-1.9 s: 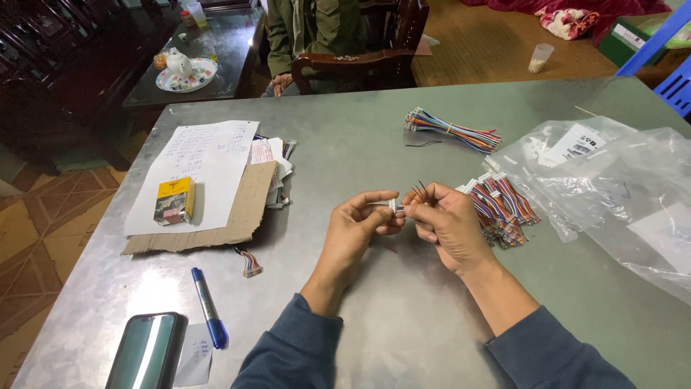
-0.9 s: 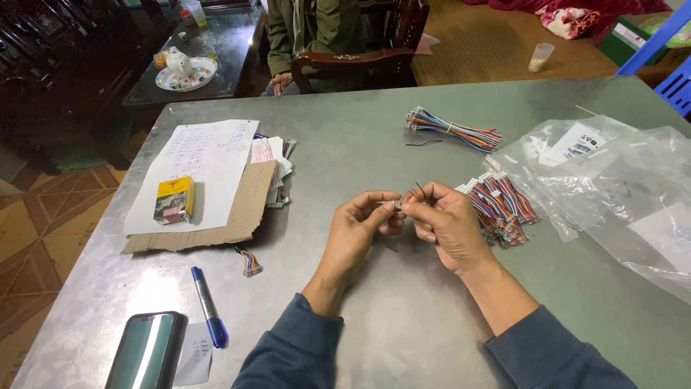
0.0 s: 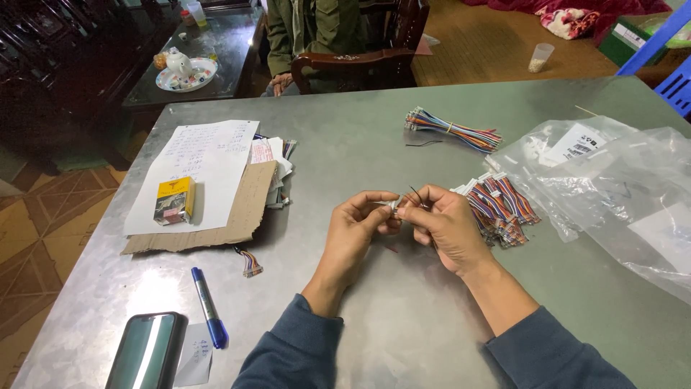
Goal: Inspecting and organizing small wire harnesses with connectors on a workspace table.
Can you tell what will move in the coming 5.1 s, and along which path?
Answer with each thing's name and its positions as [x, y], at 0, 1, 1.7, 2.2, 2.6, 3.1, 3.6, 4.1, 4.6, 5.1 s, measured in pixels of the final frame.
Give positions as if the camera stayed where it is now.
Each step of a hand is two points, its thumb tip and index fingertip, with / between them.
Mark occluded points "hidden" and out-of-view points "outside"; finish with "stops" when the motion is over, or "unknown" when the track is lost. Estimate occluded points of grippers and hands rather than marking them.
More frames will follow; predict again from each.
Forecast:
right hand: [398, 212]/[405, 208] [399, 210]/[411, 208] [399, 212]/[411, 210] [403, 208]/[414, 208] [402, 214]/[414, 214] [403, 214]/[410, 211] [406, 200]/[412, 203] [406, 215]/[415, 217] [405, 216]/[414, 221] [405, 214]/[410, 215]

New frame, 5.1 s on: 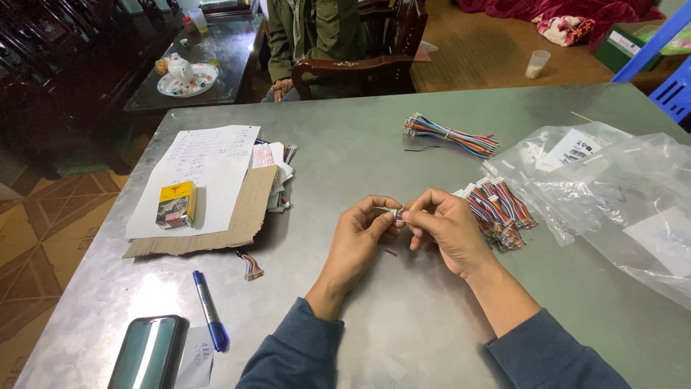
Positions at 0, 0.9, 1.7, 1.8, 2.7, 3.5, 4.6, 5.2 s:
pile of short multicolored wire harnesses: [496, 214] [461, 216] [423, 220] [417, 219] [388, 222] [395, 223] [397, 226] [393, 229]
left hand: [392, 216]/[401, 206] [379, 206]/[380, 198] [375, 205]/[375, 200] [380, 210]/[383, 204] [374, 202]/[372, 201] [397, 248]/[389, 210] [374, 230]/[385, 198] [364, 213]/[366, 198]
right hand: [404, 218]/[410, 219] [426, 231]/[486, 183] [401, 227]/[458, 186] [385, 247]/[432, 185] [399, 234]/[385, 197] [395, 241]/[393, 199] [412, 233]/[401, 211] [407, 222]/[403, 189]

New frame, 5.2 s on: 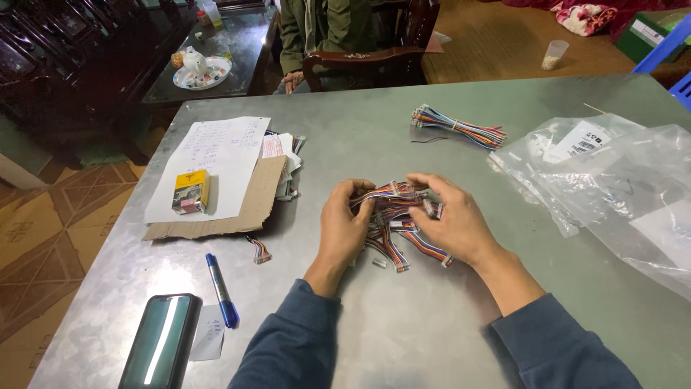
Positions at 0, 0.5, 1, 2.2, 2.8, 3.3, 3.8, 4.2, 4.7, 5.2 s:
pile of short multicolored wire harnesses: [397, 217] [384, 206] [389, 213] [396, 202] [387, 207] [389, 206] [389, 204] [393, 201] [397, 195] [397, 196]
left hand: [370, 201]/[371, 187] [350, 187]/[374, 174] [332, 175]/[355, 157] [367, 207]/[379, 191] [352, 190]/[359, 201] [352, 179]/[364, 196] [348, 178]/[354, 200] [327, 174]/[349, 212] [361, 213]/[354, 209] [359, 187]/[356, 187]
right hand: [411, 210]/[408, 179] [403, 225]/[400, 177] [353, 277]/[357, 218] [410, 202]/[406, 188] [392, 223]/[410, 176] [414, 209]/[414, 179] [404, 218]/[407, 182] [357, 267]/[350, 259] [410, 222]/[403, 211] [434, 200]/[438, 183]

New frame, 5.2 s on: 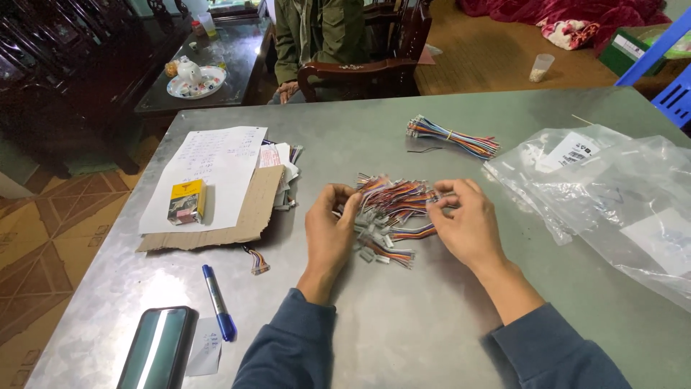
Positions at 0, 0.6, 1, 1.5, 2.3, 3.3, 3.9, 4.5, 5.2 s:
short multicolored wire harness: [393, 256] [393, 256] [398, 247] [413, 219] [405, 204] [409, 207] [403, 203] [397, 236] [433, 208]
left hand: [357, 196]/[354, 196] [370, 223]/[370, 220] [356, 204]/[353, 204] [355, 198]/[362, 215] [400, 223]/[400, 224] [406, 224]/[401, 231] [398, 216]/[403, 220] [375, 214]/[376, 250] [384, 247]/[384, 239]
right hand: [431, 208]/[435, 192] [424, 210]/[414, 208] [411, 254]/[406, 250] [425, 197]/[417, 199] [392, 213]/[396, 211] [410, 197]/[414, 201] [390, 213]/[397, 212] [388, 239]/[391, 240] [421, 204]/[420, 202]

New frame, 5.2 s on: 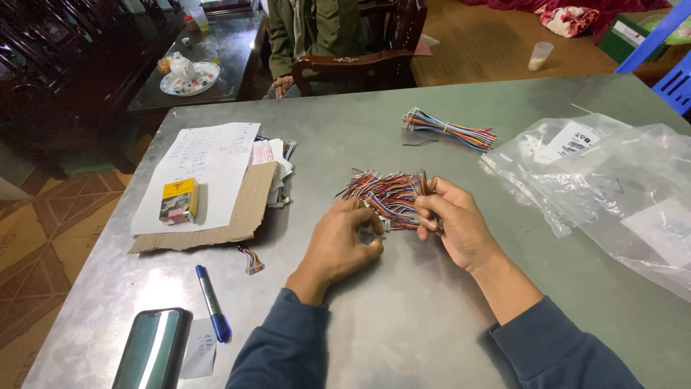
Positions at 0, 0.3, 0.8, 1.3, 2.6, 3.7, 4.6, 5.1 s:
short multicolored wire harness: [429, 202] [423, 202] [427, 197] [427, 193] [405, 206] [402, 205] [410, 203] [411, 203]
small white connector housing: hidden hidden [383, 201] [390, 227] [386, 204] [386, 207] [391, 207] [392, 206]
left hand: [379, 243]/[379, 234] [380, 243]/[380, 234] [388, 206]/[383, 189] [389, 230]/[398, 219] [385, 205]/[389, 191] [387, 210]/[393, 197] stops
right hand: [416, 198]/[415, 196] [412, 204]/[412, 199] [403, 205]/[409, 200] [415, 195]/[422, 195] [395, 215]/[406, 214] [395, 212]/[398, 211] [402, 214]/[410, 210] [403, 214]/[414, 211]

